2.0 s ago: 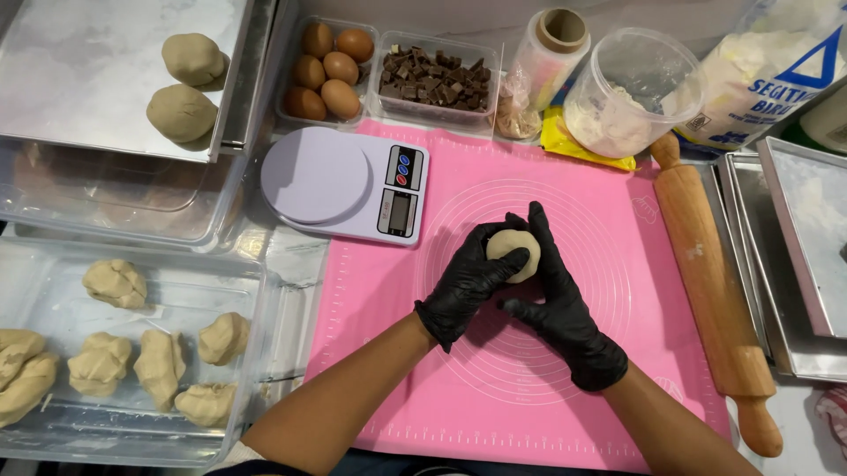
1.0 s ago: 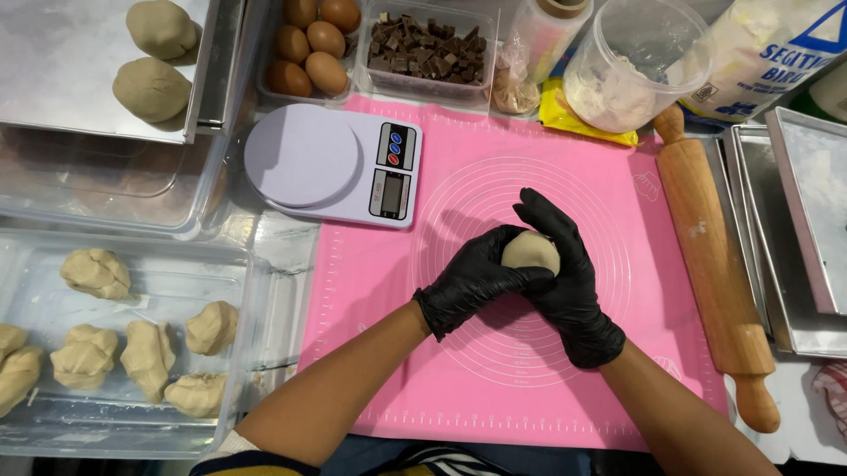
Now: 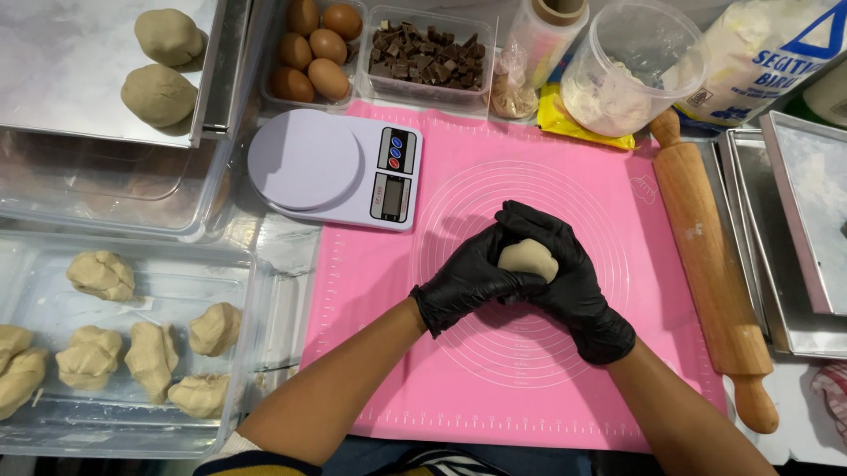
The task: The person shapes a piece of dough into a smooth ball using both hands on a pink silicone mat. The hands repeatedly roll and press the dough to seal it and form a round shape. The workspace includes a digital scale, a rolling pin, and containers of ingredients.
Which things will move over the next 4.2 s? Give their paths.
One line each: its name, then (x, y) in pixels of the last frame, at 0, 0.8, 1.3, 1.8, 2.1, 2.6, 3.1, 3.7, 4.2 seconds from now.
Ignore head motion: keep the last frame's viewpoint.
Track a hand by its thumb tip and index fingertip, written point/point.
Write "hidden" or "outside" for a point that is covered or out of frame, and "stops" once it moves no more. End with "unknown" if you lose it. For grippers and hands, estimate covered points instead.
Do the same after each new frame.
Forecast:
smooth beige dough ball: (528, 263) (513, 247) (525, 256) (535, 264) (531, 262) (535, 262) (536, 269) (535, 264) (533, 261)
left hand: (543, 284)/(535, 229) (532, 267)/(516, 220) (534, 259)/(527, 234) (545, 277)/(539, 250) (546, 274)/(537, 242) (549, 279)/(545, 243) (541, 269)/(540, 244) (540, 283)/(536, 225) (537, 286)/(535, 226)
right hand: (508, 278)/(516, 211) (500, 291)/(516, 218) (492, 290)/(514, 215) (498, 283)/(519, 217) (499, 266)/(517, 218) (506, 265)/(517, 215) (523, 252)/(513, 221) (501, 263)/(525, 211) (499, 283)/(525, 216)

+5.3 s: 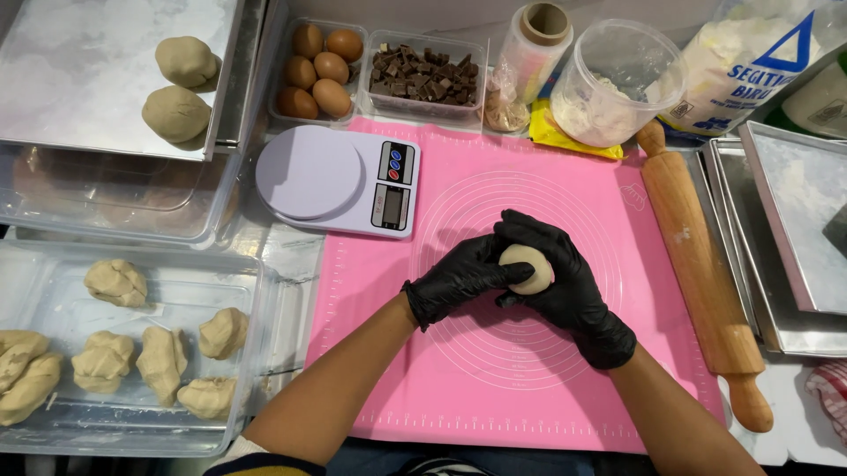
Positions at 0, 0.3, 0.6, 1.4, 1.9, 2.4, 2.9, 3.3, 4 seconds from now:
smooth beige dough ball: (525, 270) (529, 267) (525, 260) (513, 262) (542, 249) (530, 260) (526, 254) (523, 255) (527, 262)
left hand: (531, 271)/(531, 251) (548, 287)/(544, 250) (537, 277)/(536, 245) (487, 219)/(478, 191) (454, 209)/(469, 189) (490, 222)/(492, 203) (529, 260)/(520, 250) (535, 252)/(525, 241) (526, 250)/(522, 222)
right hand: (490, 292)/(512, 225) (495, 280)/(515, 223) (502, 280)/(520, 225) (495, 277)/(484, 235) (516, 270)/(513, 219) (506, 293)/(511, 225) (506, 276)/(515, 219) stops

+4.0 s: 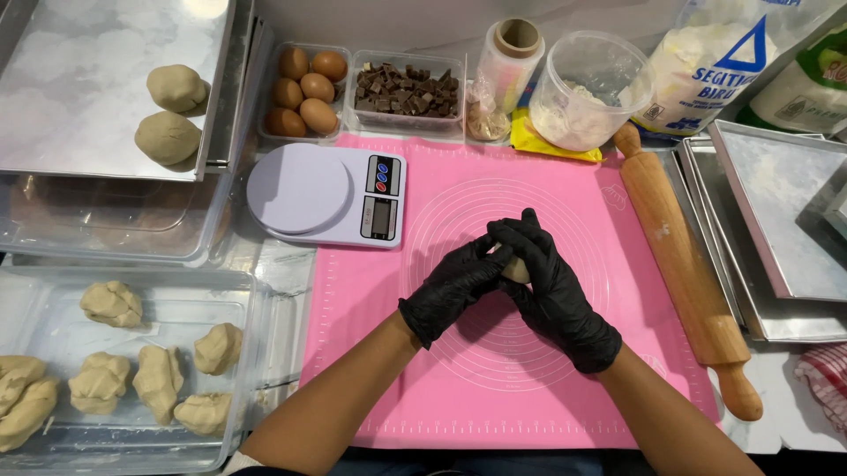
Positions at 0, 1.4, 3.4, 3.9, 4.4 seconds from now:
left hand: (511, 253)/(507, 227) (469, 247)/(469, 217) (457, 277)/(482, 245) (471, 284)/(480, 248) (464, 270)/(481, 236)
right hand: (489, 281)/(494, 228) (549, 235)/(529, 206) (552, 251)/(534, 216) (552, 247)/(526, 213) (544, 256)/(515, 220)

